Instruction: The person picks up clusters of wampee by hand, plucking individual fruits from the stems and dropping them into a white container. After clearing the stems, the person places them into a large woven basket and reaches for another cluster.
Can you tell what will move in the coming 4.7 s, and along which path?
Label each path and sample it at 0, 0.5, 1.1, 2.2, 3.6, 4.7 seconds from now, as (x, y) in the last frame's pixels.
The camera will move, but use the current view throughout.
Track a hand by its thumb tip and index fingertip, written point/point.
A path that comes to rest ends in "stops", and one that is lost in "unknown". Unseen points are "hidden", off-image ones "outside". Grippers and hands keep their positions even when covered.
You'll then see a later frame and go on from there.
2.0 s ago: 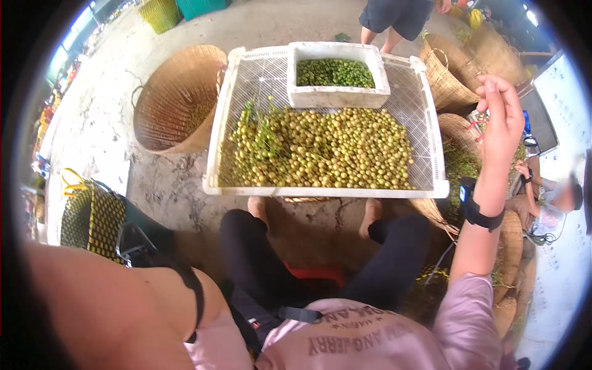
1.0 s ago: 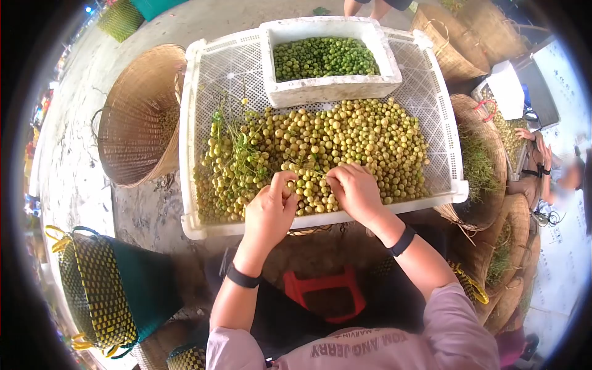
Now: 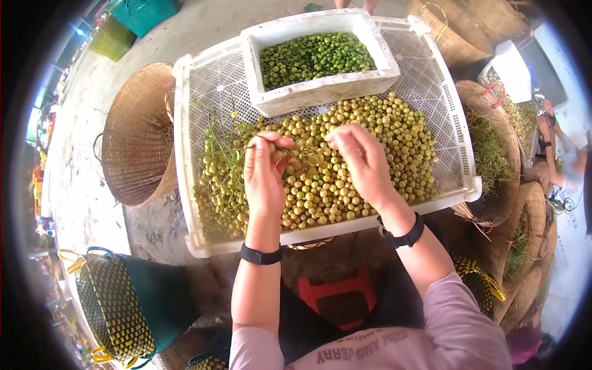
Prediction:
wampee cluster on a thin stem: (298, 155) (292, 163) (387, 129) (309, 155) (295, 157) (304, 154)
left hand: (261, 140)/(275, 138) (248, 142)/(263, 142) (314, 85)/(341, 92) (284, 135)/(295, 143) (263, 131)/(274, 135) (272, 128)/(283, 131)
right hand: (336, 140)/(332, 142) (327, 147)/(315, 155) (401, 116)/(389, 105) (335, 145)/(333, 148) (338, 146)/(329, 155) (331, 160)/(318, 158)

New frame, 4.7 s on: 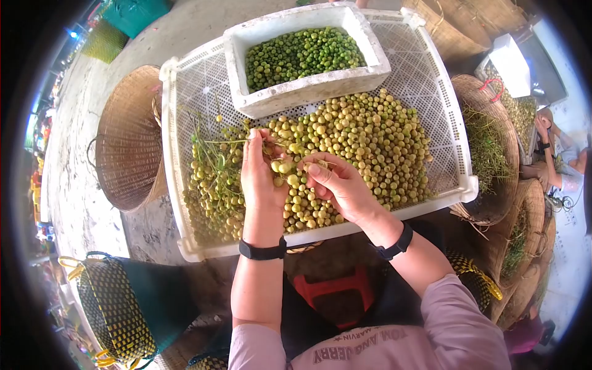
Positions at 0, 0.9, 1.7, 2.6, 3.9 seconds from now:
wampee cluster on a thin stem: (287, 159) (277, 145) (302, 155) (303, 150) (284, 135)
left hand: (253, 134)/(265, 136) (247, 133)/(261, 129) (277, 131)/(287, 127) (278, 132)/(290, 131) (259, 132)/(267, 127)
right hand: (313, 168)/(301, 164) (326, 161)/(318, 176) (327, 156)/(321, 166) (324, 152)/(325, 155) (329, 159)/(322, 164)

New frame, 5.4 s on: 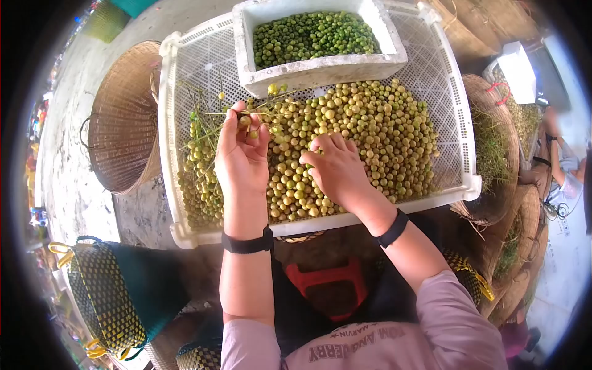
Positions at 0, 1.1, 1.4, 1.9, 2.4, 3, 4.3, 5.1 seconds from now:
wampee cluster on a thin stem: (257, 111) (280, 105) (271, 107) (273, 108) (277, 109) (278, 107) (352, 173) (343, 179)
left hand: (228, 114)/(240, 107) (248, 108)/(261, 101) (239, 108)/(252, 102) (244, 107)/(256, 101) (251, 106)/(262, 101) (251, 107)/(262, 100) (375, 147)/(375, 165) (360, 138)/(371, 155)
right hand: (315, 166)/(311, 161) (441, 139)/(440, 130) (396, 152)/(392, 145) (386, 152)/(387, 145) (422, 146)/(411, 154) (429, 154)/(424, 154) (390, 161)/(395, 160) (505, 147)/(499, 145)

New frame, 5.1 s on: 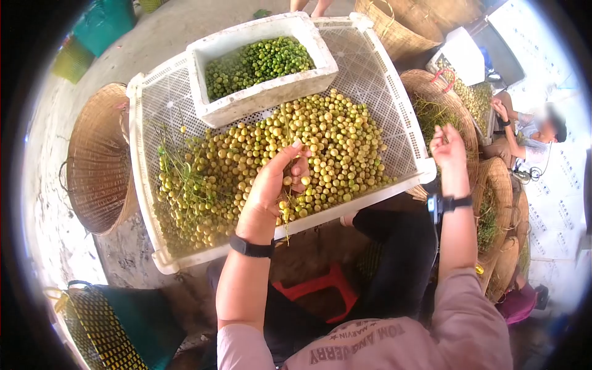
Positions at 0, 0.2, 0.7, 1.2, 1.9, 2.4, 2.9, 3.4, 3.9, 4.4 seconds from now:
wampee cluster on a thin stem: (289, 180) (295, 178) (300, 180) (304, 177) (295, 174) (263, 152) (239, 152) (230, 149) (253, 147) (242, 146)
left hand: (296, 143)/(309, 156) (306, 146)/(317, 158) (314, 151)/(312, 165) (319, 152)/(317, 164) (314, 153)/(315, 158) (271, 141)/(278, 140) (229, 135)/(243, 134) (216, 133)/(229, 129) (247, 132)/(252, 122) (233, 129)/(243, 120)
right hand: (448, 124)/(441, 124) (359, 149)/(358, 139) (326, 160)/(328, 154) (330, 160)/(333, 156) (401, 136)/(401, 131) (451, 145)/(453, 146) (328, 150)/(324, 142) (336, 162)/(323, 156) (316, 150)/(317, 142) (302, 157)/(299, 154)

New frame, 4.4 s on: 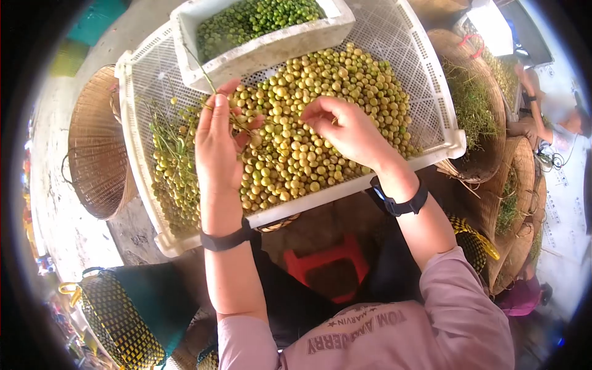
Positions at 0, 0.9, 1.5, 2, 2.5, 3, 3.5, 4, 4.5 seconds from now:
wampee cluster on a thin stem: (233, 116) (275, 122) (273, 125) (269, 129) (279, 134) (275, 130) (266, 120) (268, 120) (282, 129)
left hand: (219, 97)/(233, 83) (265, 101)/(290, 95) (266, 102)/(281, 106) (248, 100)/(274, 102) (269, 105)/(279, 106) (267, 100)/(279, 82) (267, 96)/(279, 89) (263, 98)/(278, 91) (275, 103)/(287, 98)
right hand: (312, 125)/(307, 121) (293, 110)/(284, 110) (288, 110)/(288, 114) (279, 132)/(276, 131) (284, 120)/(288, 122) (289, 117)/(281, 123) (306, 99)/(298, 110) (302, 103)/(297, 111) (295, 109)/(293, 118)

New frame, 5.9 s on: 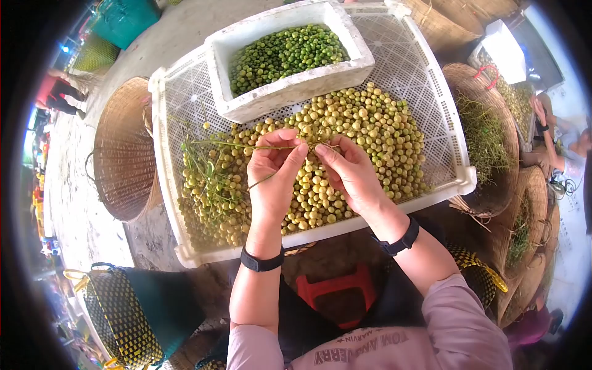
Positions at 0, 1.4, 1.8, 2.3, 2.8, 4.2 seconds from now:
wampee cluster on a thin stem: (294, 148) (290, 142) (298, 146) (273, 139) (282, 142) (274, 146)
left hand: (302, 148)/(292, 134) (282, 142)/(274, 137) (289, 146)/(282, 138) (255, 144)/(254, 134) (261, 148)/(263, 135) (270, 142)/(262, 137)
right hand: (322, 147)/(320, 150) (334, 139)/(328, 146) (328, 148)/(332, 150) (342, 138)/(335, 136) (324, 149)/(311, 154) (342, 135)/(330, 141)

